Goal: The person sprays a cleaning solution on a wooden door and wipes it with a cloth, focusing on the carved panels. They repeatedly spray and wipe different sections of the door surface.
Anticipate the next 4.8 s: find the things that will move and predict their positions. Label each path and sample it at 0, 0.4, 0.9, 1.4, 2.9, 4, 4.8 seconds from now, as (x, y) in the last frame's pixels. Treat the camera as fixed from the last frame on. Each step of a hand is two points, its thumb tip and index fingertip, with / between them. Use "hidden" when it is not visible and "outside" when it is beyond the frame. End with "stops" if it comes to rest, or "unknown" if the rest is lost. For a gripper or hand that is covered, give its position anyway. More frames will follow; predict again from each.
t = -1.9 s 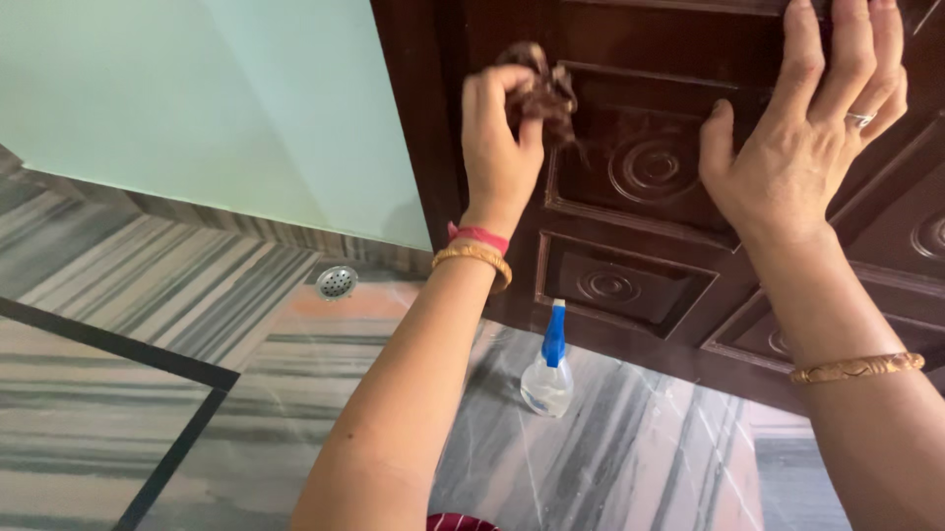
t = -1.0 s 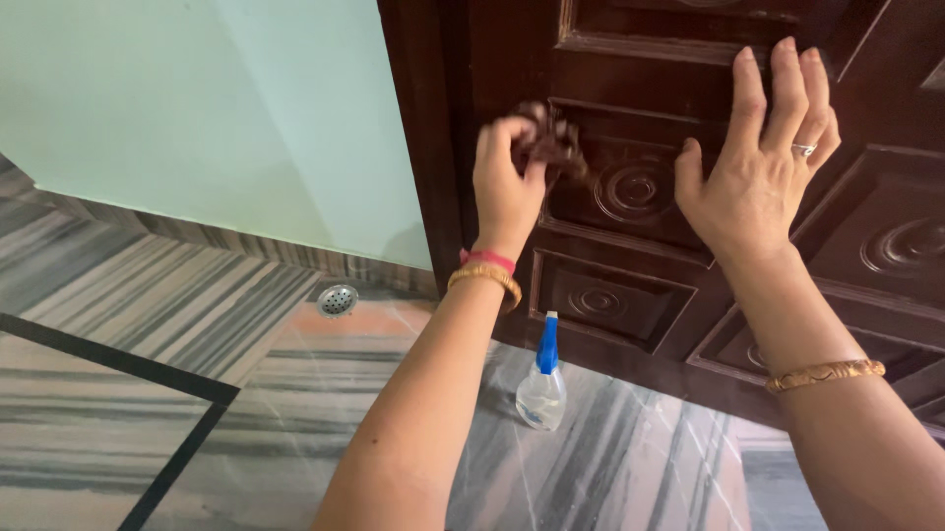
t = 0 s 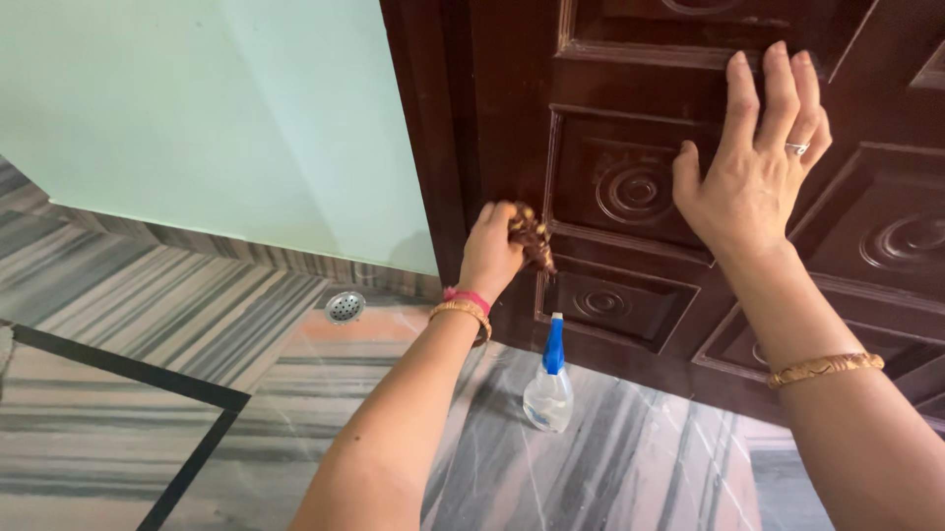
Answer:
brown patterned cloth: (530, 236) (544, 100) (542, 223) (550, 126) (621, 157) (712, 150) (577, 227)
left hand: (513, 234)/(515, 211) (538, 90)/(516, 74) (525, 222)/(521, 194) (537, 134)/(520, 106) (603, 170)/(612, 135) (701, 185)/(724, 144) (567, 235)/(584, 221)
right hand: (699, 158)/(743, 79) (702, 158)/(747, 72) (702, 155)/(748, 73) (699, 150)/(748, 64) (757, 157)/(799, 92) (748, 181)/(795, 112) (740, 186)/(785, 115)

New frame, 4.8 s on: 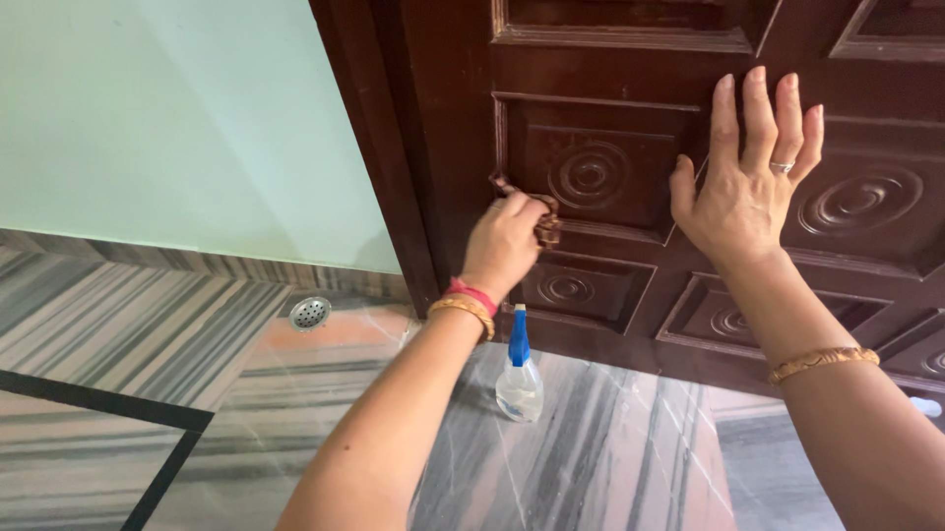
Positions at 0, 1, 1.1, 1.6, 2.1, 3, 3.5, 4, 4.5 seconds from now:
brown patterned cloth: (539, 218) (546, 222) (569, 227) (626, 97) (780, 106) (844, 122) (805, 145) (688, 122) (736, 101)
left hand: (530, 227)/(546, 212) (538, 235)/(552, 213) (563, 250)/(576, 222) (606, 122)/(619, 84) (590, 126)/(595, 52) (603, 150)/(589, 47) (611, 152)/(591, 50) (666, 143)/(659, 119) (670, 118)/(668, 91)
right hand: (693, 169)/(731, 97) (685, 174)/(719, 103) (683, 175)/(723, 103) (635, 124)/(659, 48) (814, 109)/(789, 98) (883, 123)/(901, 122) (868, 137)/(904, 106) (693, 119)/(714, 99) (759, 134)/(763, 100)

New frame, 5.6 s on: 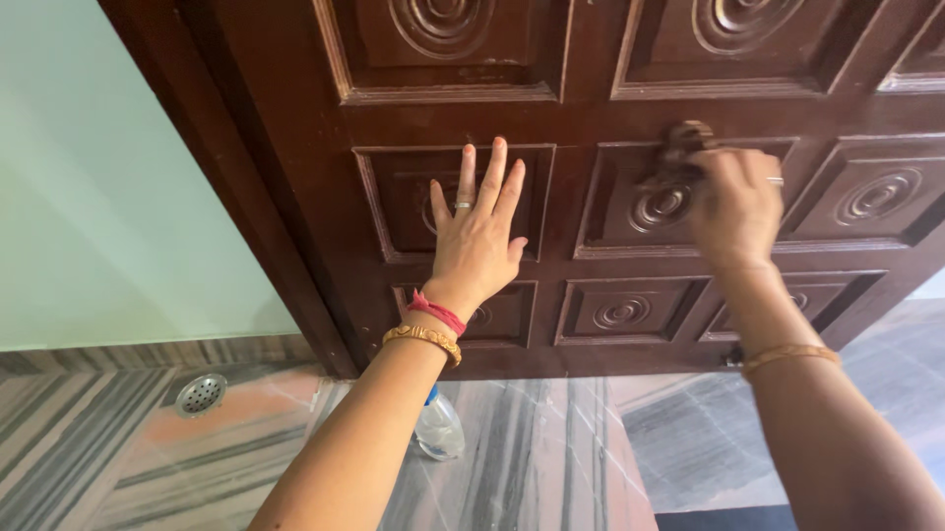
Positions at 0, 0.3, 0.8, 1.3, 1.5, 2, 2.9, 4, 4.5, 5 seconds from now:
brown patterned cloth: (679, 156) (742, 158) (637, 162) (721, 232) (670, 235) (608, 179) (560, 175) (554, 128) (422, 168) (503, 161)
left hand: (524, 245)/(521, 162) (529, 250)/(524, 171) (527, 249)/(518, 204) (532, 245)/(512, 227) (535, 244)/(514, 223) (506, 218)/(504, 166) (461, 207)/(447, 124) (420, 182)/(389, 109) (384, 180)/(394, 121) (393, 189)/(387, 136)
right hand: (711, 184)/(700, 166) (751, 195)/(746, 171) (664, 190)/(650, 162) (719, 267)/(730, 234) (666, 273)/(673, 239) (620, 211)/(623, 188) (585, 199)/(558, 186) (571, 161)/(553, 140) (398, 200)/(382, 175) (530, 192)/(497, 171)

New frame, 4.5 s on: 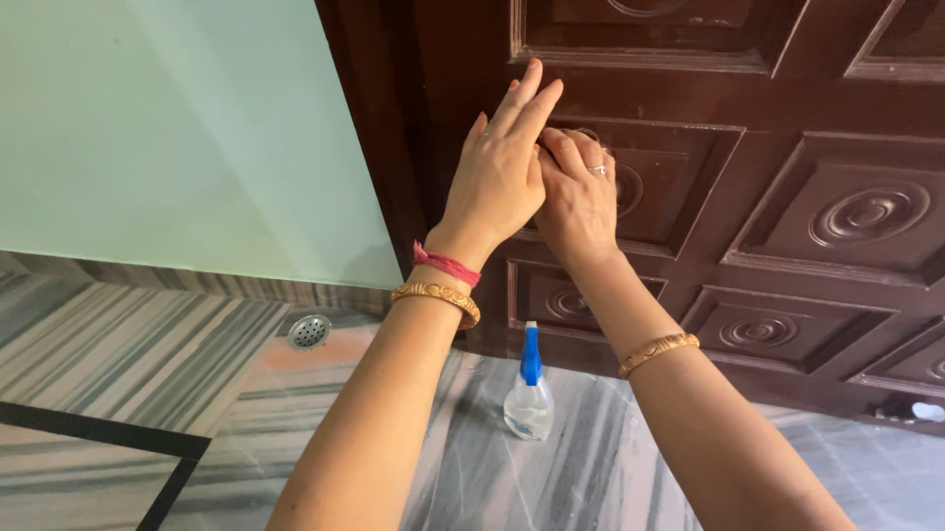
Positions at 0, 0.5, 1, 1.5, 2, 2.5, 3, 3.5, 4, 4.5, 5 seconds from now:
brown patterned cloth: (569, 140) (663, 141) (576, 129) (600, 218) (717, 237) (702, 271) (846, 311) (751, 252) (876, 289) (929, 286) outside
left hand: (526, 149)/(553, 85) (533, 160)/(541, 101) (523, 162)/(545, 103) (540, 170)/(546, 110) (638, 270)/(664, 220) (650, 319)/(662, 254) (659, 320)/(658, 280) (657, 316)/(648, 298) (670, 319)/(660, 301) (710, 355)/(733, 297) (711, 355)/(734, 294)
right hand: (535, 172)/(525, 144) (687, 179)/(655, 152) (604, 173)/(574, 142) (589, 262)/(560, 236) (711, 281)/(684, 259) (713, 319)/(690, 306) (830, 344)/(824, 316) (728, 303)/(707, 278) (847, 325)/(834, 300) (887, 330)/(867, 300) outside

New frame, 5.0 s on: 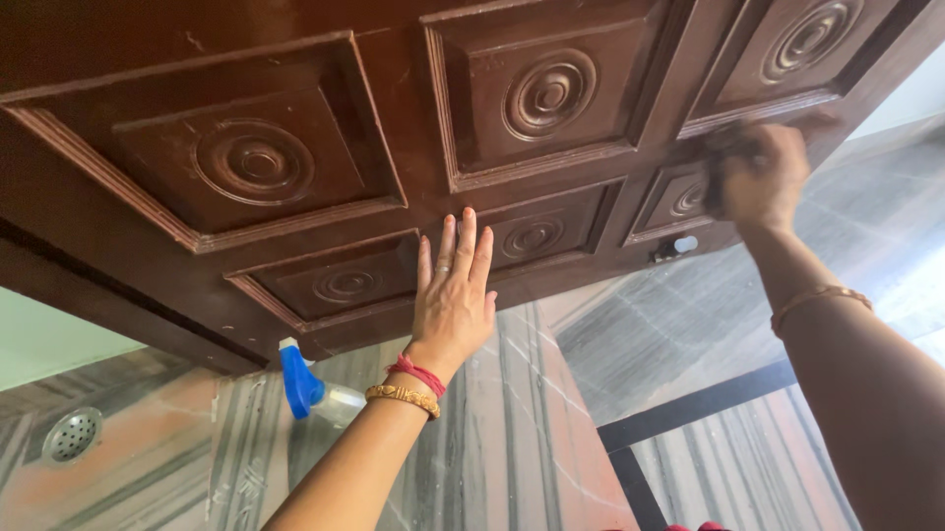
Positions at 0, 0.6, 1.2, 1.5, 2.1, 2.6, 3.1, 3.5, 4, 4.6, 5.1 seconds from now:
brown patterned cloth: (735, 159) (707, 169) (625, 232) (502, 282) (413, 230) (385, 151) (366, 70) (314, 188) (41, 137) (160, 121) (61, 170)
left hand: (494, 297)/(487, 228) (497, 295)/(492, 234) (455, 287)/(436, 215) (403, 290)/(378, 221) (280, 261)/(242, 200) (284, 251)/(217, 169) (276, 257)/(220, 180) (269, 260)/(192, 165) (63, 163)/outside (234, 177)/(219, 112) (63, 198)/(34, 154)
right hand: (741, 144)/(748, 126) (699, 167)/(725, 153) (631, 206)/(659, 204) (523, 243)/(533, 253) (413, 193)/(421, 178) (404, 190)/(379, 165) (401, 130)/(362, 104) (338, 214)/(313, 190) (195, 89)/(148, 18) (297, 104)/outside (298, 103)/outside

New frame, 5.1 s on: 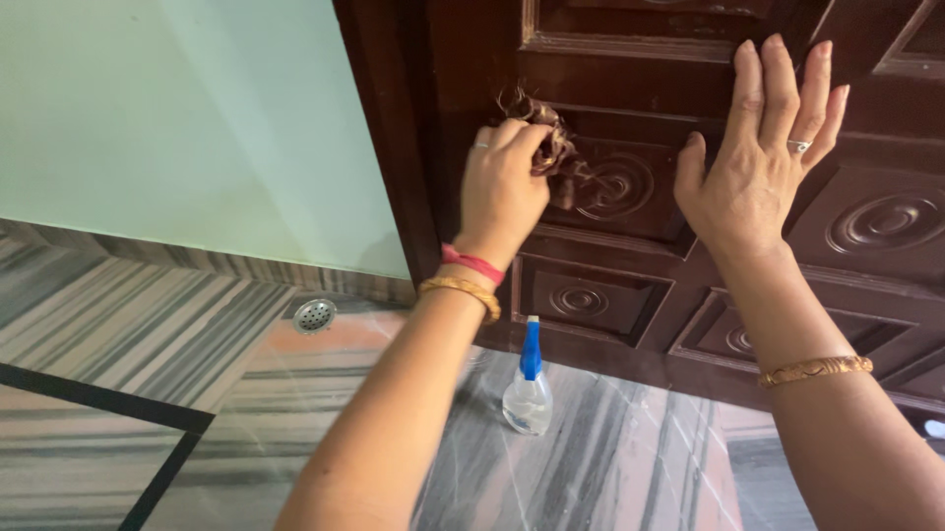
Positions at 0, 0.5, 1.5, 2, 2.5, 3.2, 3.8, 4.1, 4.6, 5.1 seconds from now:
brown patterned cloth: (548, 143) (605, 191) (529, 234) (546, 113) (518, 149) (636, 126) (708, 106) (827, 97) (651, 114) (663, 106)
left hand: (533, 158)/(546, 130) (589, 191)/(589, 165) (504, 222)/(497, 196) (526, 107)/(510, 86) (516, 148)/(493, 131) (653, 150)/(655, 122) (655, 107)/(626, 65) (603, 140)/(585, 44) (635, 115)/(604, 72) (639, 119)/(642, 102)
right hand: (705, 151)/(758, 59) (704, 159)/(763, 68) (703, 161)/(764, 65) (703, 163)/(766, 65) (692, 161)/(759, 71) (688, 167)/(743, 70) (744, 128)/(728, 84) (864, 131)/(861, 96) (666, 133)/(672, 95) (691, 140)/(686, 90)

